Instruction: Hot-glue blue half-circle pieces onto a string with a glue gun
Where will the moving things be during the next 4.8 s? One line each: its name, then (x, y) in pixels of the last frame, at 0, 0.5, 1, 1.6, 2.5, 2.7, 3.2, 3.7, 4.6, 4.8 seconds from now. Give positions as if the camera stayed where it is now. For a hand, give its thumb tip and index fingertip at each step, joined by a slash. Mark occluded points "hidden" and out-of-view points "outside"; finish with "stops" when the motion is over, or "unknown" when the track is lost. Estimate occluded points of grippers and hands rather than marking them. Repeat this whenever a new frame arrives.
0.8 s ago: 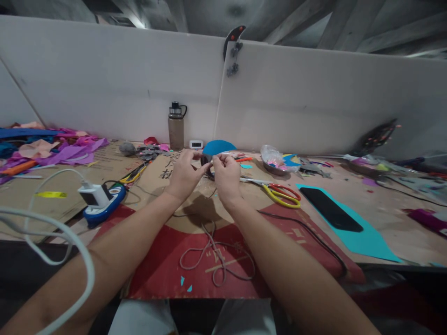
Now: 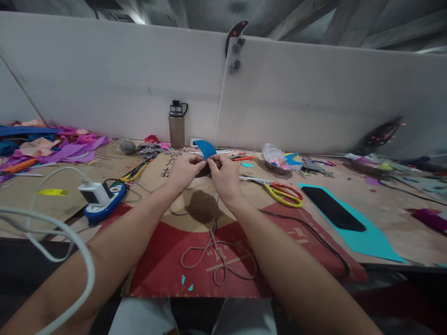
blue hot glue gun: hidden hidden hidden (232, 180) (230, 161) (234, 146) (223, 152) stops
blue and grey half-circle piece: (206, 150) (204, 152) (203, 148) (186, 144) (181, 141) (183, 142) (188, 142) stops
left hand: (208, 164)/(208, 164) (211, 165)/(208, 165) (207, 158)/(205, 160) (187, 150)/(186, 151) (182, 148)/(181, 148) (185, 149)/(184, 150) (190, 150)/(189, 151) (193, 150)/(192, 153) (189, 148)/(187, 150) (189, 148)/(188, 150)
right hand: (210, 159)/(207, 161) (210, 161)/(206, 163) (205, 164)/(204, 160) (199, 178)/(198, 186) (229, 173)/(229, 170) (227, 162)/(229, 154) (218, 165)/(219, 156) stops

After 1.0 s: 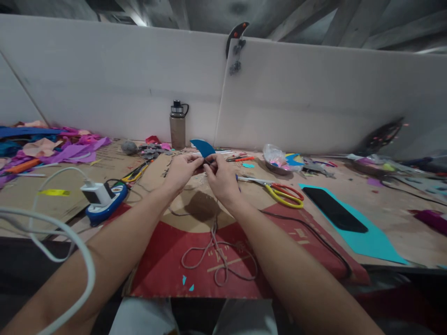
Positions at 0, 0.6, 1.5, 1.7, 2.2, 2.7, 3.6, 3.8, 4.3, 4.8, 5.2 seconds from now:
blue hot glue gun: hidden (233, 181) (230, 162) (235, 146) (224, 152) (220, 155) (221, 153) (222, 153) (222, 153) (223, 167) (220, 169)
blue and grey half-circle piece: (204, 149) (187, 145) (182, 142) (184, 143) (189, 142) (191, 142) (188, 141) (187, 141) (186, 140) (188, 142) (194, 143)
left hand: (208, 159)/(206, 161) (188, 150)/(186, 152) (183, 148)/(182, 148) (185, 149)/(185, 151) (191, 150)/(190, 152) (194, 150)/(192, 154) (190, 149)/(188, 150) (190, 148)/(189, 150) (189, 148)/(186, 150) (190, 149)/(189, 150) (191, 151)/(192, 151)
right hand: (206, 165)/(205, 161) (200, 179)/(199, 186) (230, 174)/(230, 170) (228, 163)/(230, 154) (219, 166)/(220, 156) (217, 168)/(218, 153) (220, 166)/(220, 153) (220, 167)/(220, 155) (221, 167)/(221, 157) (220, 173)/(222, 176) (203, 161)/(211, 159)

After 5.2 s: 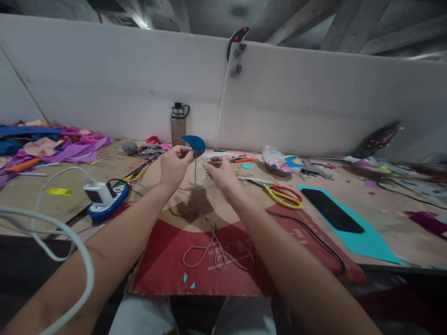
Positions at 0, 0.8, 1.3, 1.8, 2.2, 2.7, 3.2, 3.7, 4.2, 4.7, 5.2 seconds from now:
blue hot glue gun: (220, 170) (212, 175) (212, 175) (212, 175) (212, 175) (212, 175) (212, 175) (212, 175) (225, 177) (244, 154) (225, 154)
blue and grey half-circle piece: (195, 144) (198, 148) (199, 148) (200, 152) (207, 156) (216, 156) (212, 153) (205, 147) (198, 142) (197, 144) (201, 144)
left hand: (192, 152)/(193, 152) (199, 154)/(197, 155) (199, 154)/(197, 155) (202, 156)/(198, 158) (208, 161)/(210, 161) (210, 161)/(210, 159) (202, 155)/(200, 157) (192, 151)/(192, 153) (186, 149)/(188, 149) (184, 149)/(185, 150) (189, 149)/(189, 152)
right hand: (204, 162)/(211, 160) (214, 154)/(213, 157) (213, 154)/(210, 156) (210, 158)/(210, 162) (209, 158)/(208, 162) (210, 159)/(206, 161) (209, 160)/(206, 164) (199, 169)/(197, 175) (229, 183)/(231, 186) (239, 168)/(241, 160) (220, 168)/(220, 158)

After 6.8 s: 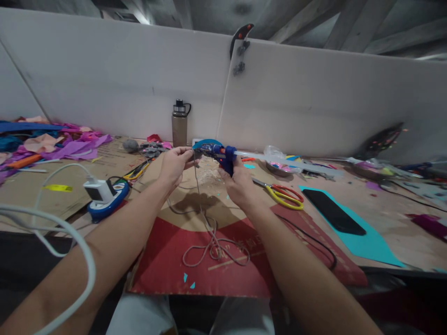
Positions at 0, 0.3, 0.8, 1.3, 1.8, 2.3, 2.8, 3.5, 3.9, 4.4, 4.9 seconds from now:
blue hot glue gun: (223, 154) (224, 154) (226, 154) (226, 153) (224, 169) (235, 178) stops
blue and grey half-circle piece: (205, 144) (205, 144) (203, 142) (201, 141) (203, 143) (208, 149) (211, 148) (214, 150) (215, 148) (210, 151) (209, 152)
left hand: (194, 150)/(193, 151) (193, 148)/(192, 150) (192, 148)/(191, 149) (190, 147)/(190, 147) (192, 148)/(190, 148) (197, 153)/(197, 151) (199, 152)/(198, 152) (201, 151)/(199, 154) (201, 152)/(200, 152) (209, 158)/(203, 159) (214, 165)/(216, 164)
right hand: (221, 168)/(222, 153) (222, 168)/(224, 151) (223, 168)/(225, 153) (224, 168)/(226, 154) (223, 176)/(224, 180) (198, 159)/(205, 157) (210, 158)/(209, 160) (215, 155)/(213, 159) (216, 155)/(213, 158) (212, 158)/(210, 160) (215, 158)/(211, 163)

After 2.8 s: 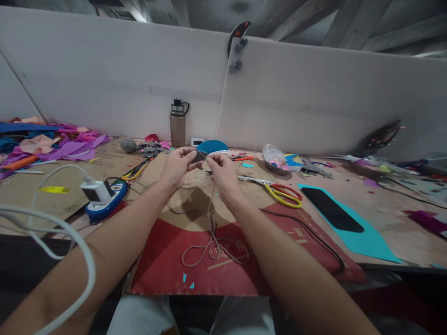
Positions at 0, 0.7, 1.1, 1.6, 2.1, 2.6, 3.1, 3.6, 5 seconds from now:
blue and grey half-circle piece: (210, 148) (212, 149) (213, 148) (209, 151) (207, 152) (202, 152) (203, 152) (202, 151) (195, 151)
grey string: (212, 237) (213, 236) (213, 236) (214, 236) (213, 236) (214, 230) stops
left hand: (197, 151)/(196, 152) (199, 151)/(197, 153) (199, 151)/(198, 152) (207, 158)/(201, 159) (212, 164)/(214, 164) (206, 161)/(205, 162) (204, 159)/(201, 158) (204, 158)/(201, 159) (197, 159)/(196, 158)

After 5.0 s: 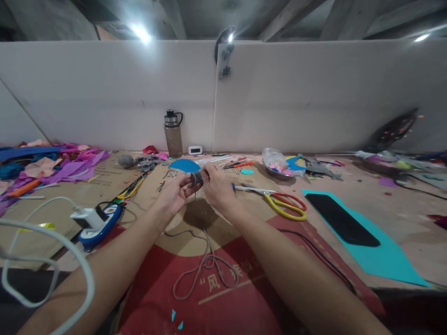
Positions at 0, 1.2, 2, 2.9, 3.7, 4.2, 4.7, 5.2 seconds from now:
blue hot glue gun: (233, 187) (224, 183) (218, 174) (215, 177) (216, 176) (217, 175) (223, 177) (233, 187)
blue and grey half-circle piece: (186, 167) (180, 166) (182, 164) (183, 162) (180, 161) (179, 161) (178, 162) (186, 163)
left hand: (190, 175)/(188, 174) (182, 171)/(180, 172) (188, 170)/(184, 172) (188, 171)/(185, 170) (184, 168)/(181, 169) (183, 168)/(180, 168) (182, 168)/(179, 170) (186, 172)/(185, 170)
right hand: (201, 170)/(201, 175) (227, 194)/(227, 191) (215, 186)/(213, 181) (212, 189)/(213, 181) (214, 188)/(214, 179) (215, 187)/(215, 178) (219, 184)/(222, 185) (199, 176)/(207, 173)

